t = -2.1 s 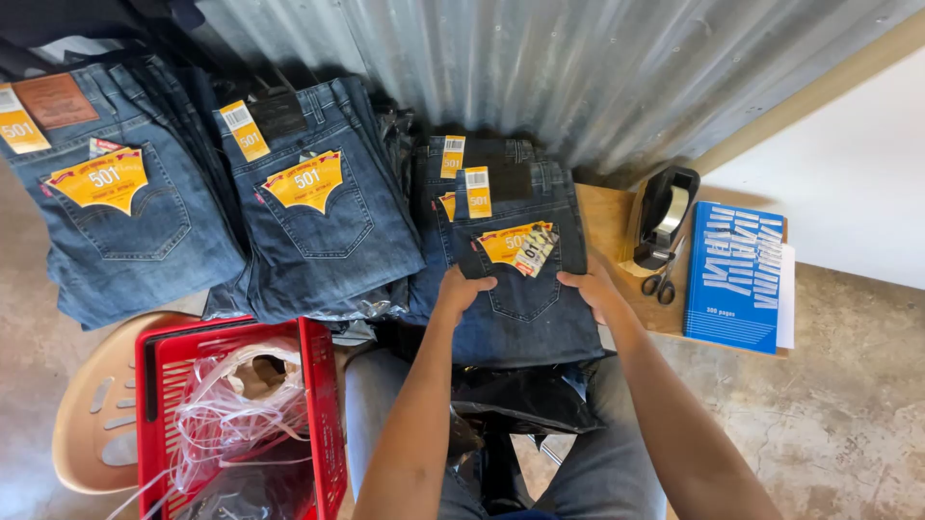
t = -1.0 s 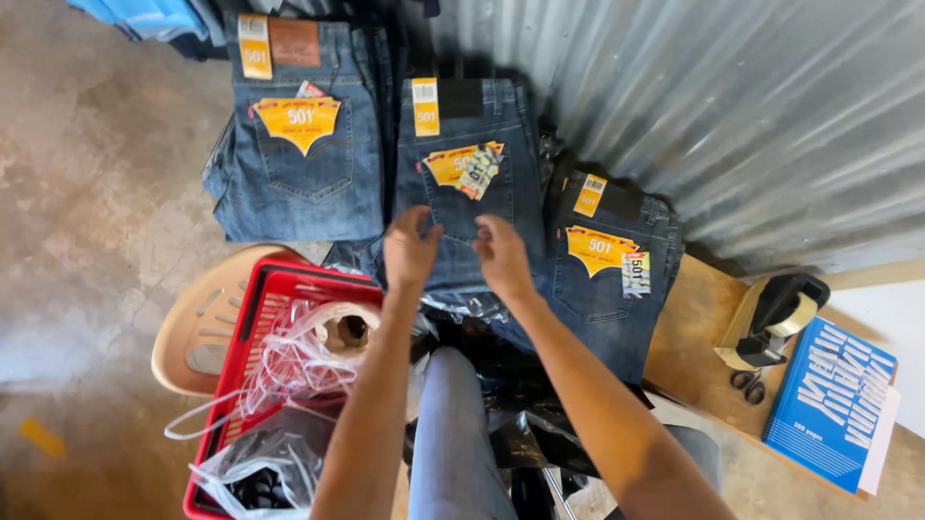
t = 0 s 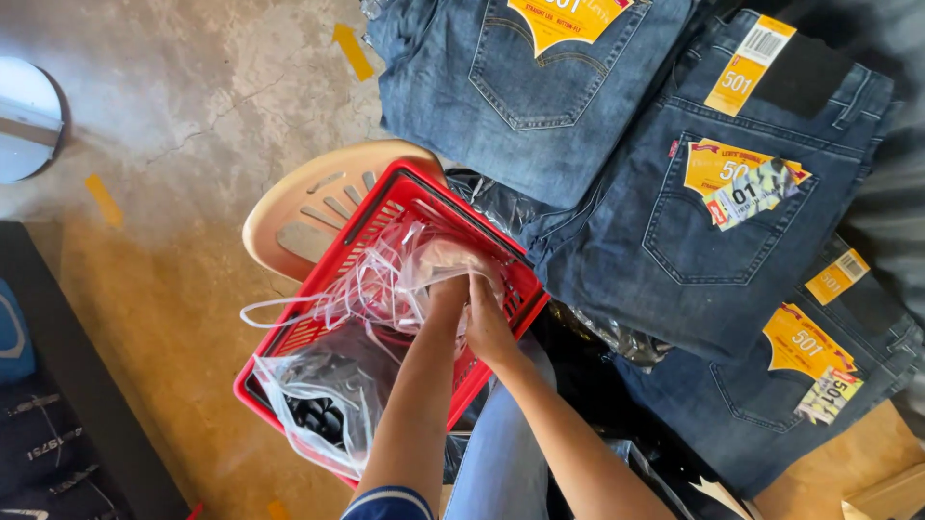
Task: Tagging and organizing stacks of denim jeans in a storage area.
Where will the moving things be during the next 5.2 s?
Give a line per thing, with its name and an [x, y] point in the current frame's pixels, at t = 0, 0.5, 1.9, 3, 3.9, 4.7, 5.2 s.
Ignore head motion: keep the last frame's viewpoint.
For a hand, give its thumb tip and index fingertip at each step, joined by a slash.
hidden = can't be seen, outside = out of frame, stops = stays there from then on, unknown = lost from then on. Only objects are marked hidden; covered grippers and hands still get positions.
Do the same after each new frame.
small black security tag: hidden hidden hidden hidden [338, 467] [367, 469] [436, 406]
left hand: [461, 265]/[468, 251] [442, 271]/[447, 255] [462, 317]/[465, 314] [367, 430]/[368, 425] [363, 458]/[362, 439] [382, 473]/[381, 457] [461, 402]/[454, 393]
right hand: [472, 306]/[474, 265] [480, 310]/[478, 260] [516, 302]/[471, 295] [398, 407]/[375, 412] [412, 389]/[376, 404] [430, 390]/[390, 407] [503, 374]/[468, 373]

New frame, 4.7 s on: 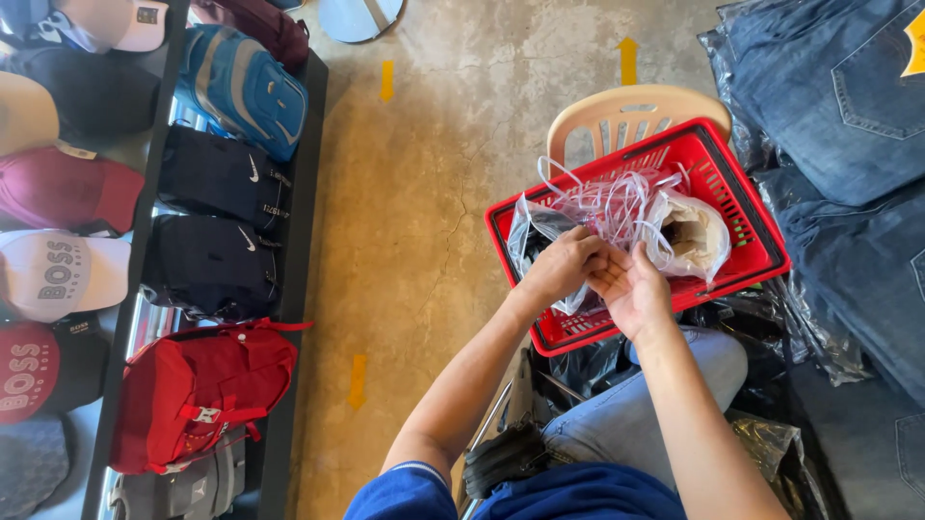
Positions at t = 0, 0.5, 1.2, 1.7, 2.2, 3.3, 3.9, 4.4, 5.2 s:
folded blue jeans with black patch: [874, 441] [874, 441] [874, 441] [887, 415] [878, 436] [922, 459] [864, 444] [864, 452] [877, 456]
small black security tag: [590, 257] [667, 237] [911, 426] [867, 448] [857, 470] hidden hidden hidden outside
left hand: [600, 264]/[606, 253] [689, 241]/[683, 236] outside [870, 452]/[877, 454] [862, 476]/[867, 476] outside outside outside outside
right hand: [645, 241]/[600, 245] [707, 255]/[679, 244] [917, 454]/[907, 440] [830, 478]/outside [830, 510]/[836, 508] outside outside outside outside

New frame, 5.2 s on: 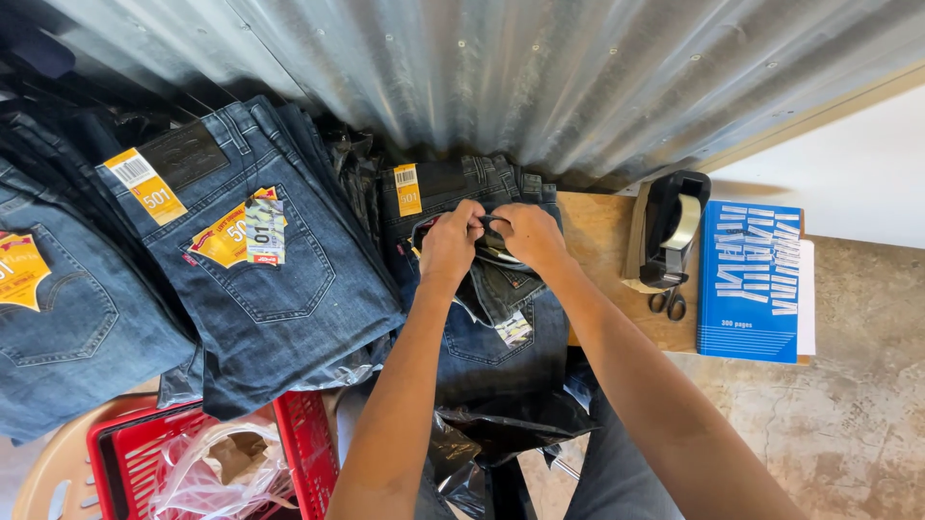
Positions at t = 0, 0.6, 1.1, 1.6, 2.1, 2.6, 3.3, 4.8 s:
small black security tag: [476, 224] [481, 222] [475, 191] [469, 206] [480, 212] [482, 217] [491, 221] hidden
left hand: [478, 228]/[478, 214] [483, 227]/[482, 217] [482, 199]/[486, 180] [475, 214]/[481, 196] [477, 214]/[481, 201] [479, 215]/[485, 202] [481, 219]/[490, 206] [486, 358]/[451, 338]
right hand: [494, 224]/[495, 215] [488, 234]/[492, 224] [490, 234]/[493, 227] [491, 238]/[493, 233] [490, 235]/[498, 229] [490, 233]/[497, 227] [489, 229]/[500, 208] [543, 371]/[589, 345]

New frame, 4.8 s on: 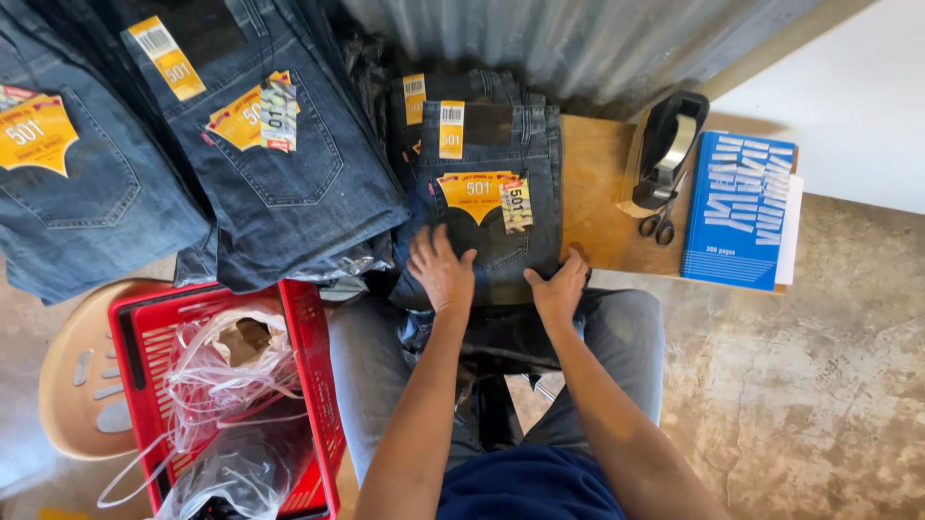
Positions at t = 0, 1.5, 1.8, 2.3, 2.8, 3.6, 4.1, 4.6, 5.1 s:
folded blue jeans with black patch: [484, 205] [477, 179] [496, 202] [503, 221] [478, 206] [253, 124] stops
folded dark blue jeans with black patch: [416, 144] [416, 144] [416, 144] [416, 144] [416, 144] [416, 144] [483, 181] [495, 178] [515, 197]
left hand: [473, 251]/[441, 226] [500, 273]/[498, 254] [453, 258]/[422, 244] [461, 232]/[473, 244] [449, 243]/[443, 212] [334, 194]/[323, 173] [498, 252]/[495, 231] [519, 257]/[542, 217] [536, 270]/[528, 239]
right hand: [527, 272]/[573, 248] [531, 251]/[567, 252] [559, 272]/[555, 263] [588, 266]/[573, 244] [530, 252]/[528, 194] [442, 220]/[446, 189] [538, 233]/[573, 219] [568, 220]/[565, 206] [553, 214]/[587, 171]

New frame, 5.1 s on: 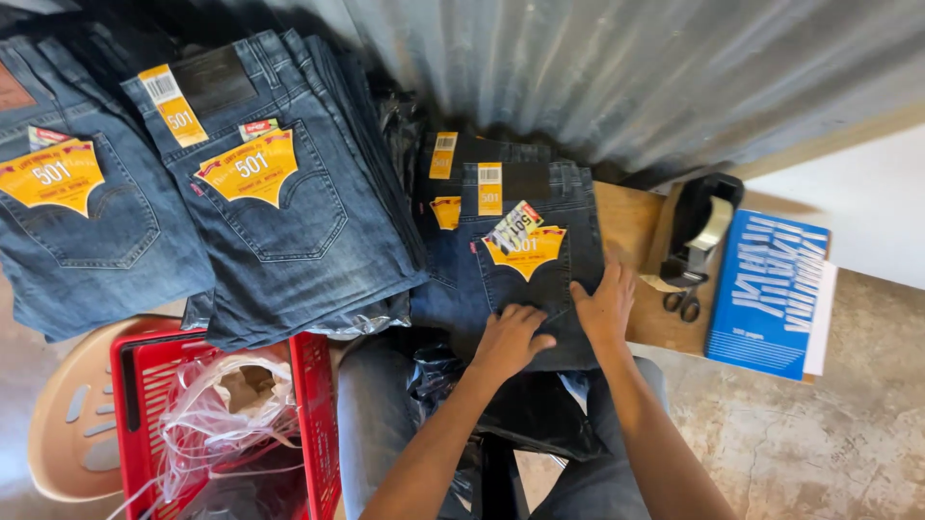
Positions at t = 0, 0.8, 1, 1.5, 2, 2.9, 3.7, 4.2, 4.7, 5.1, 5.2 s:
folded dark blue jeans with black patch: [532, 263] [574, 256] stops
left hand: [551, 348]/[545, 314] [351, 360]/[349, 347] [261, 397]/[256, 379] [302, 337]/[300, 328] [286, 359]/[281, 348] [309, 359]/[301, 349] [239, 499]/[241, 487] outside outside outside outside
right hand: [572, 290]/[610, 252] [328, 337]/[321, 330] [275, 388]/[242, 387] [276, 408]/[247, 381] [278, 405]/[244, 378] [278, 409]/[249, 387] [262, 444]/[253, 453] outside outside [287, 512]/outside [299, 500]/outside

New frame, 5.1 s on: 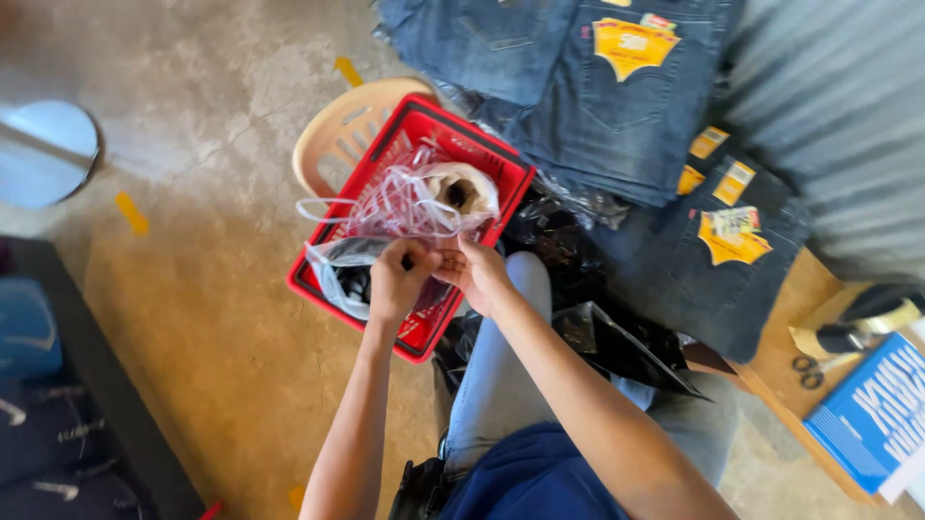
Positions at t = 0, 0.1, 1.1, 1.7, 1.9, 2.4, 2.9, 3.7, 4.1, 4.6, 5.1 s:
small black security tag: [408, 261] [451, 253] [707, 270] hidden hidden hidden hidden hidden [796, 176] [801, 145] [818, 165]
left hand: [431, 256]/[421, 255] [474, 252]/[468, 241] [715, 283]/[713, 278] [763, 211]/[757, 207] [763, 200]/[764, 196] [844, 172]/[851, 171] [797, 184]/[803, 184] [794, 179]/[815, 162] [791, 178]/[798, 171] [808, 152]/[809, 140] [812, 176]/[831, 161]
right hand: [465, 233]/[441, 242] [483, 228]/[457, 237] [732, 258]/[711, 254] [789, 218]/[819, 218] [779, 213]/[813, 213] [791, 253]/[807, 240] [816, 184]/[819, 169] [798, 185]/[799, 184] [803, 184]/[804, 184] [804, 188]/[811, 187] [807, 192]/[817, 187]

